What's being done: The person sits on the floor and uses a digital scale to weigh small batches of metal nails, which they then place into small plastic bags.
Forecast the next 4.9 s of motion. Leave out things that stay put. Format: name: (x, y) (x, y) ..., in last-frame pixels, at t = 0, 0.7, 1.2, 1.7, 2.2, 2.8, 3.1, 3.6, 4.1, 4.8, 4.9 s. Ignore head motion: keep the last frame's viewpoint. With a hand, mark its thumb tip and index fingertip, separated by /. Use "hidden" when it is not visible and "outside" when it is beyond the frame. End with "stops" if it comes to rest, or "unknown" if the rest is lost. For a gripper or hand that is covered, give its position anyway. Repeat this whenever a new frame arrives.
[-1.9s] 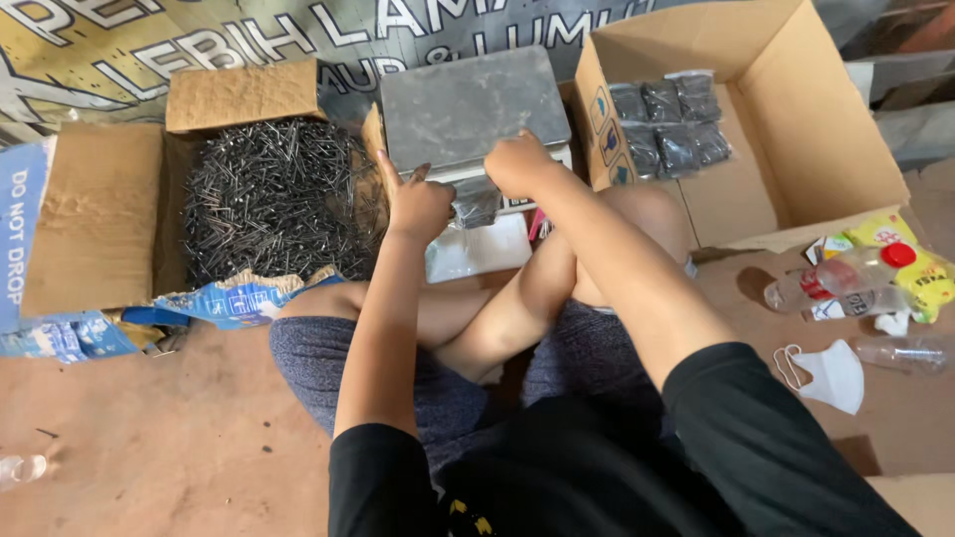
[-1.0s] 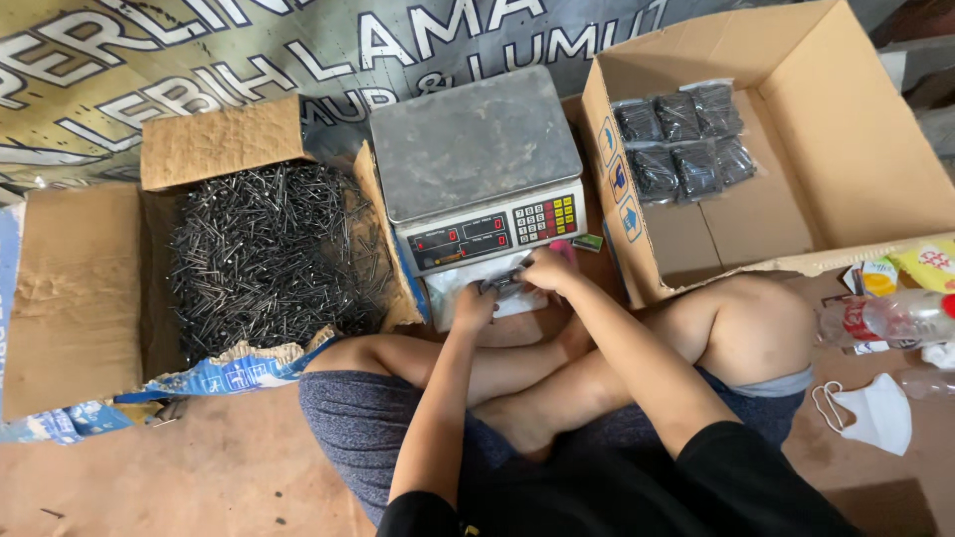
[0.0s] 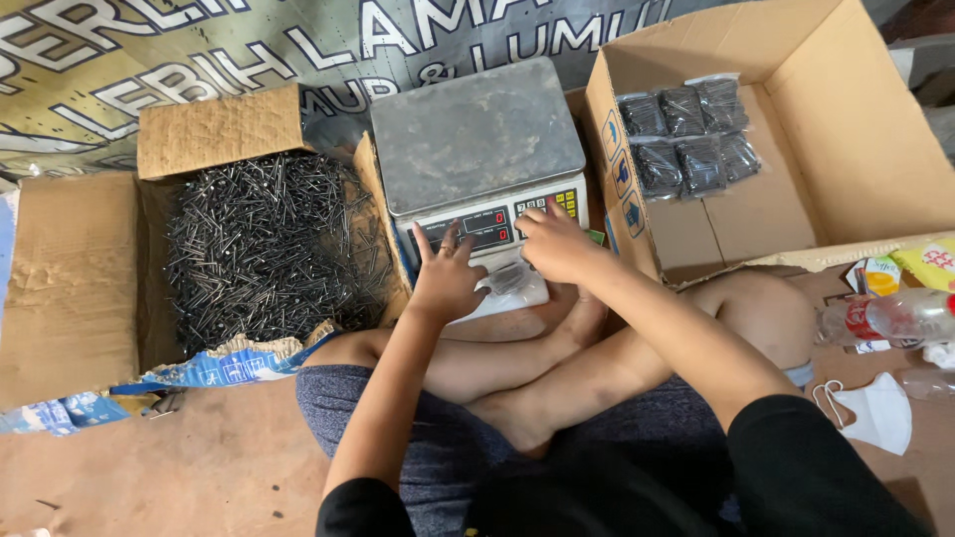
left hand: (489, 296)/(485, 283) (481, 285)/(474, 282) (495, 306)/(477, 264) (492, 271)/(493, 271) (479, 268)/(490, 269) (480, 272)/(486, 262) (481, 268)/(480, 254) (479, 268)/(487, 265) (484, 280)/(483, 254) (483, 257)/(483, 258) (492, 274)/(483, 260)
right hand: (529, 262)/(522, 259) (534, 266)/(533, 264) (523, 297)/(512, 254) (505, 264)/(503, 253) (522, 256)/(507, 254) (512, 277)/(506, 225) (510, 265)/(510, 240) (518, 261)/(511, 254) (518, 269)/(510, 237) (508, 272)/(511, 251) (507, 269)/(510, 250)

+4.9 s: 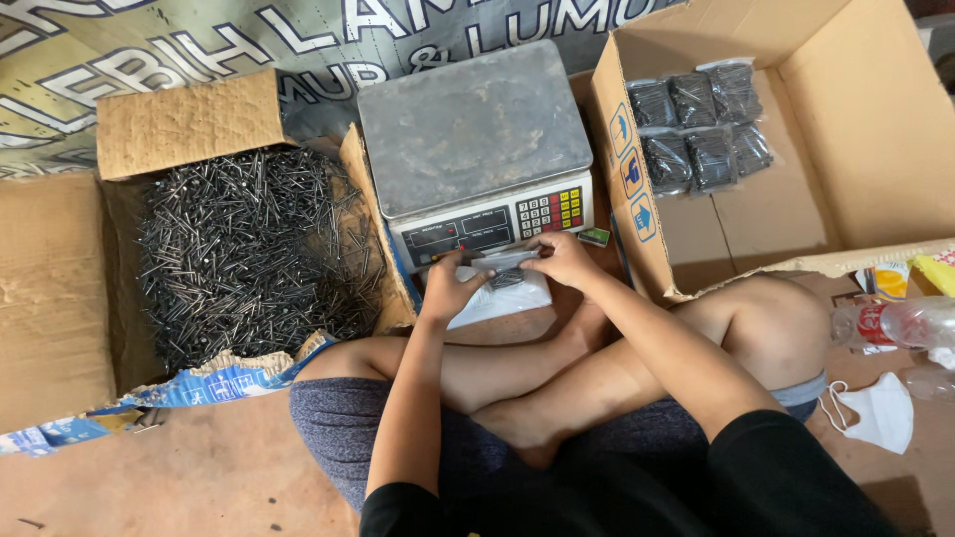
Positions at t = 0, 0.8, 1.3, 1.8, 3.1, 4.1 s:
right hand: (509, 273)/(512, 252) (519, 265)/(513, 254) (522, 267)/(518, 257) (521, 269)/(516, 266) (526, 270)/(530, 262) (546, 278)/(587, 236)

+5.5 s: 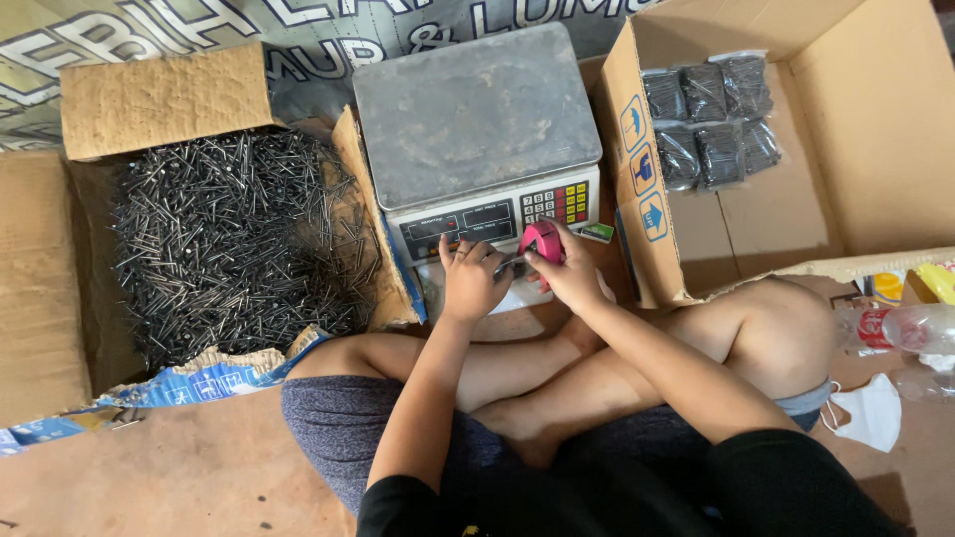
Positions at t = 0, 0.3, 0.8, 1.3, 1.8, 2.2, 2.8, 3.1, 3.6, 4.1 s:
pink stapler: (542, 243) (537, 246) (532, 244) (533, 247) (535, 252) (534, 258) (519, 264) stops
left hand: (512, 273)/(507, 267) (512, 272)/(508, 265) (516, 270)/(512, 264) (529, 294)/(507, 256) (526, 284)/(516, 272) (502, 287)/(495, 268) (497, 280)/(490, 273) (490, 283)/(486, 274) (500, 302)/(481, 273) (507, 296)/(494, 279)
right hand: (528, 262)/(542, 225) (529, 266)/(543, 218) (506, 256)/(522, 209) (508, 284)/(524, 227) (511, 292)/(524, 241) (531, 292)/(525, 243) (514, 297)/(506, 245) (511, 298)/(501, 247) (512, 296)/(502, 248) (512, 300)/(505, 256)

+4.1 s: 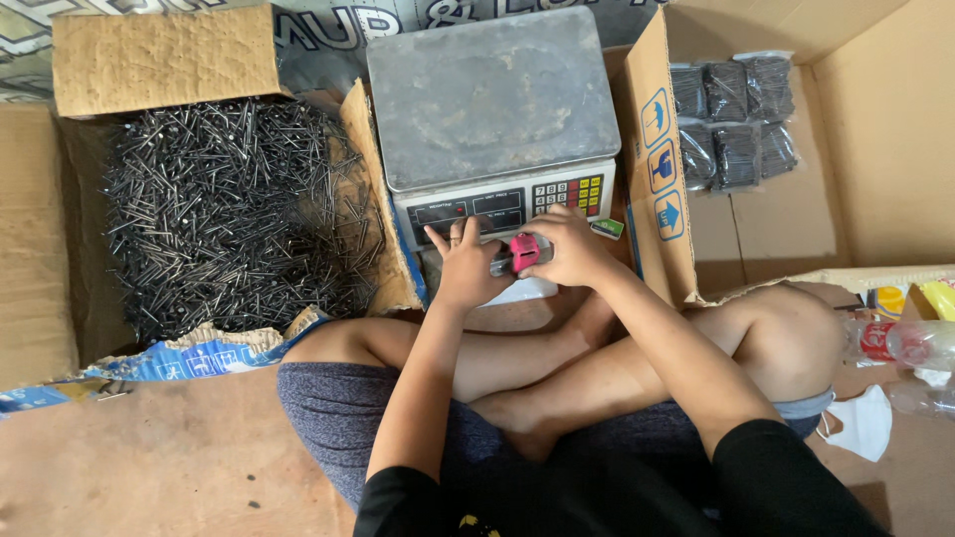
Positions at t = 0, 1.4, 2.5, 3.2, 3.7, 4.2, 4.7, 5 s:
small clear bag of nails: (503, 260) (494, 258) (488, 261) (495, 262) (514, 259) (520, 285) (514, 269) (517, 261)
pink stapler: (525, 251) (515, 255) (505, 253) (524, 238) (544, 244) (563, 249) (580, 254) (580, 254)
left hand: (513, 284)/(501, 266) (484, 273)/(478, 271) (498, 286)/(488, 266) (498, 283)/(492, 262) (492, 269)/(494, 266) (499, 270)/(498, 261) (509, 297)/(512, 271) (505, 297)/(510, 264)
right hand: (519, 288)/(515, 243) (515, 285)/(511, 234) (498, 283)/(498, 240) (518, 260)/(525, 207) (550, 258)/(538, 235) (518, 260)/(526, 259) (518, 294)/(506, 270) (515, 282)/(508, 270)

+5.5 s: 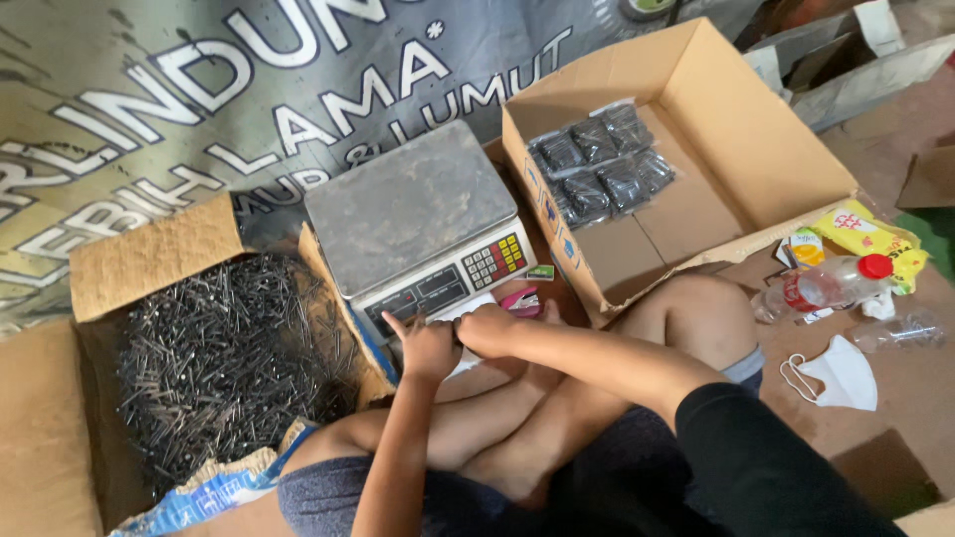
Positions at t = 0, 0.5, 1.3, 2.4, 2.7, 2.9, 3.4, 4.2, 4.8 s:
small clear bag of nails: (458, 331) (586, 163) (659, 148) (655, 163) stops
left hand: (455, 346)/(453, 337) (579, 185)/(565, 181) (676, 187)/(677, 157) (670, 180)/(655, 146) (675, 179)/(658, 144) (675, 183)/(659, 145) (667, 193)/(642, 154) (478, 354)/(443, 307) (421, 358)/(415, 344)
right hand: (465, 335)/(466, 328) (606, 186)/(607, 168) (683, 136)/(676, 116) (675, 187)/(655, 152) (677, 183)/(655, 150) (668, 191)/(658, 150) (678, 190)/(673, 154) (477, 329)/(456, 289) (425, 366)/(412, 355)

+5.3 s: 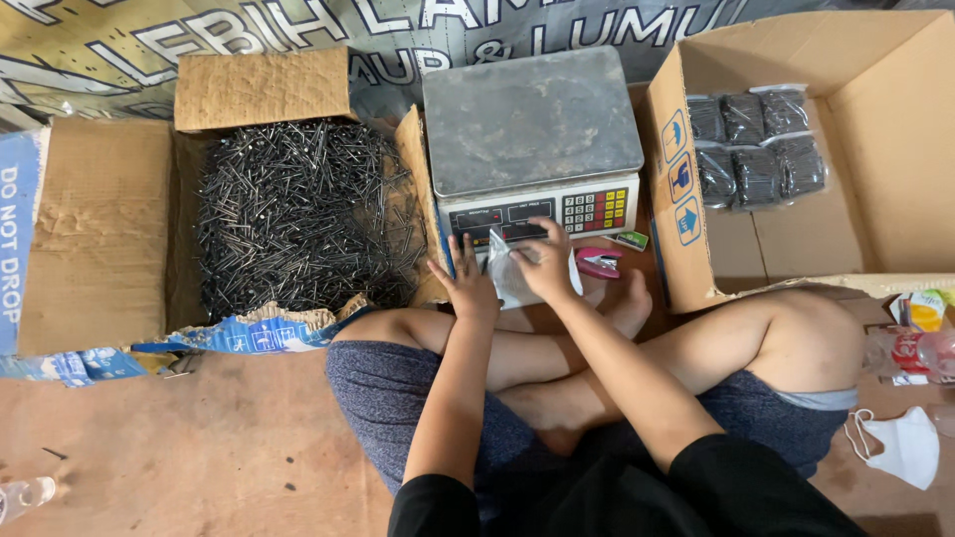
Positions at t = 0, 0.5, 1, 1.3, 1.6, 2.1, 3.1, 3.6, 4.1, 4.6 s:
empty clear plastic bag: (507, 265) (546, 232) (528, 239) (531, 249) (522, 241) (529, 247) (512, 248) (504, 253) (516, 254) (532, 237)
left hand: (496, 286)/(487, 266) (530, 279)/(527, 280) (523, 271)/(513, 286) (514, 279)/(510, 281) (512, 273)/(518, 280) (514, 272)/(517, 283) (484, 239)/(496, 244) (472, 233)/(486, 240) (494, 239)/(506, 245) (493, 241)/(485, 231)
right hand: (504, 250)/(510, 250) (571, 197)/(581, 195) (516, 289)/(519, 274) (528, 260)/(531, 249) (533, 261)/(536, 241) (547, 245)/(541, 221) (533, 265)/(519, 259) (533, 272)/(526, 248) (525, 268)/(528, 266) (547, 257)/(545, 257)

